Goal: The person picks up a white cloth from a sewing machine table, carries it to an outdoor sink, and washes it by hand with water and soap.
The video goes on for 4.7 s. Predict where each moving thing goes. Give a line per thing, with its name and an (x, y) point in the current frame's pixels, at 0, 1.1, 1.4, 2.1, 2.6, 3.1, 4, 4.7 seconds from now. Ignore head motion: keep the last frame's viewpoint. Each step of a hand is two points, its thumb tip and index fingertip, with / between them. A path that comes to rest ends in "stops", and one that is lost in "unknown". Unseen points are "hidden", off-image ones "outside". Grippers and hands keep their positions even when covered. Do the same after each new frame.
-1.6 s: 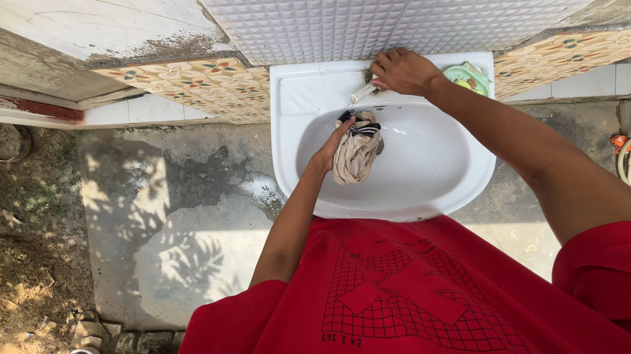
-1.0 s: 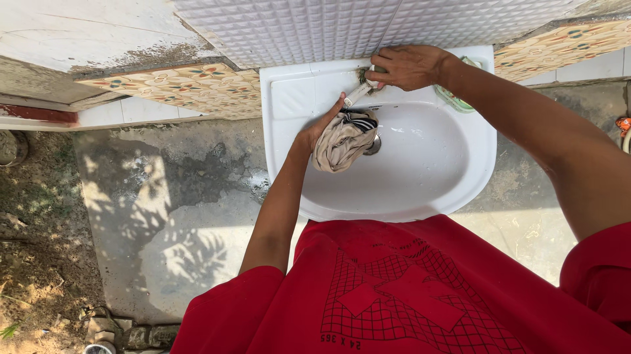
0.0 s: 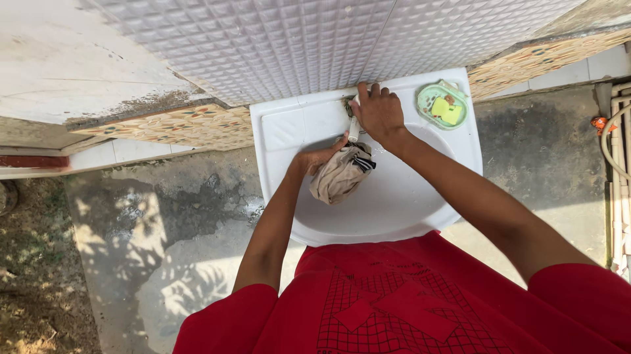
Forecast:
off-white shirt with navy striped trim: (342, 173) (360, 191) (376, 191) (380, 166) (376, 164) (379, 178) (418, 194) (376, 179)
white plastic tap: (354, 122) (372, 126) stops
left hand: (344, 133)/(357, 154) (351, 154)/(376, 166) (380, 143)/(398, 167) (329, 156)/(374, 146) (345, 140)/(364, 131) (363, 137)/(383, 141) (445, 244)/(456, 243) (399, 211)/(413, 208)
right hand: (354, 101)/(368, 89) (382, 150)/(398, 122) (397, 158)/(378, 140) (416, 132)/(424, 121) (368, 170)/(393, 150) (380, 183)/(395, 180) (379, 159)/(394, 178) (351, 151)/(359, 164)

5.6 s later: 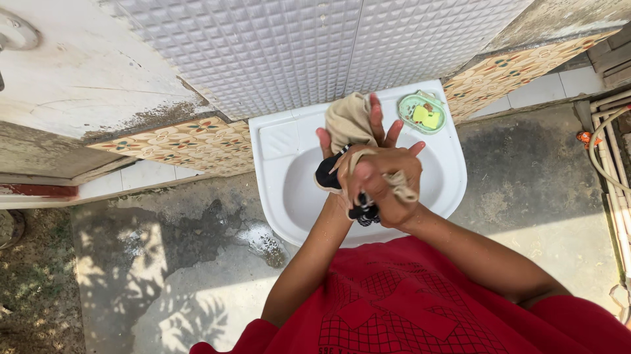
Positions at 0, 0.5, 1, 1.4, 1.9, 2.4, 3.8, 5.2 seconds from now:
off-white shirt with navy striped trim: (353, 148) (349, 159) (348, 160) (373, 148) (434, 209) (372, 178) hidden outside
left hand: (314, 130)/(370, 99) (309, 131)/(335, 116) (329, 123)/(359, 120) (349, 136)/(332, 121) (438, 227)/(464, 203) (400, 220)/(402, 211) (357, 213)/(366, 211) outside
right hand: (362, 167)/(358, 191) (326, 234)/(366, 178) (341, 205)/(334, 189) (426, 100)/(418, 129) (421, 145)/(409, 152) (335, 152)/(356, 166) (301, 160)/(314, 171) outside

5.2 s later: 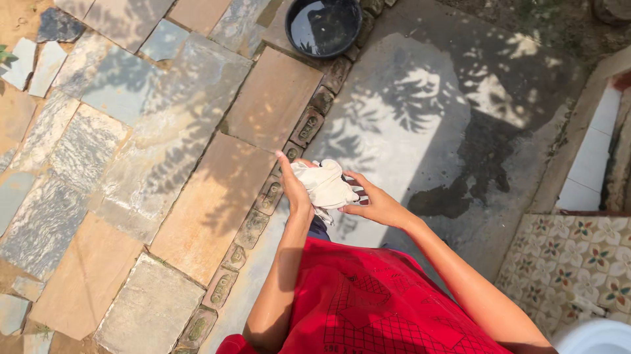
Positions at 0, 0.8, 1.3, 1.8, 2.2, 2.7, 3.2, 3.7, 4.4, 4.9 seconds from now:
off-white shirt with navy striped trim: (326, 186) (184, 29) outside outside outside outside outside outside outside outside
left hand: (279, 160)/(310, 174) (136, 1)/(170, 16) outside outside outside outside outside outside outside outside
right hand: (342, 218)/(344, 179) (201, 48)/(191, 28) outside outside outside outside outside outside outside outside

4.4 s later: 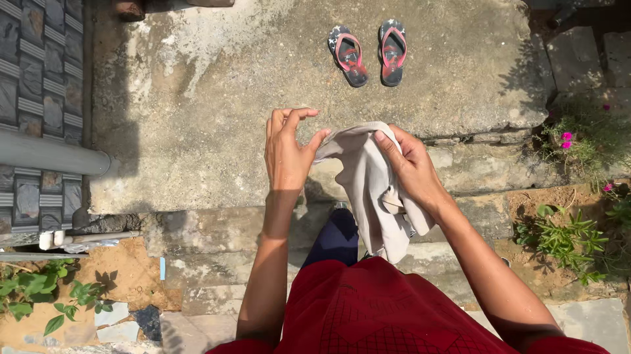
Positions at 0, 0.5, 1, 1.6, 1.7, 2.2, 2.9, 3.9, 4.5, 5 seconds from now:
off-white shirt with navy striped trim: (377, 185) (383, 26) outside outside outside outside outside outside outside outside
left hand: (324, 133)/(315, 116) (353, 53)/(380, 46) outside outside outside outside outside outside outside outside
right hand: (377, 139)/(368, 143) (365, 35)/(374, 23) outside outside outside outside outside outside outside outside

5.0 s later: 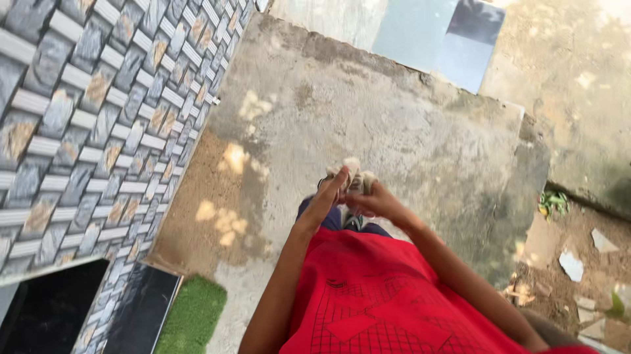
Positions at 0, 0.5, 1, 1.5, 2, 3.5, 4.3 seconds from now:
off-white shirt with navy striped trim: (353, 180) outside outside outside outside outside outside
left hand: (342, 172)/(346, 181) outside/(322, 0) outside outside outside outside outside
right hand: (349, 194)/(350, 196) outside/(358, 5) outside outside outside outside outside

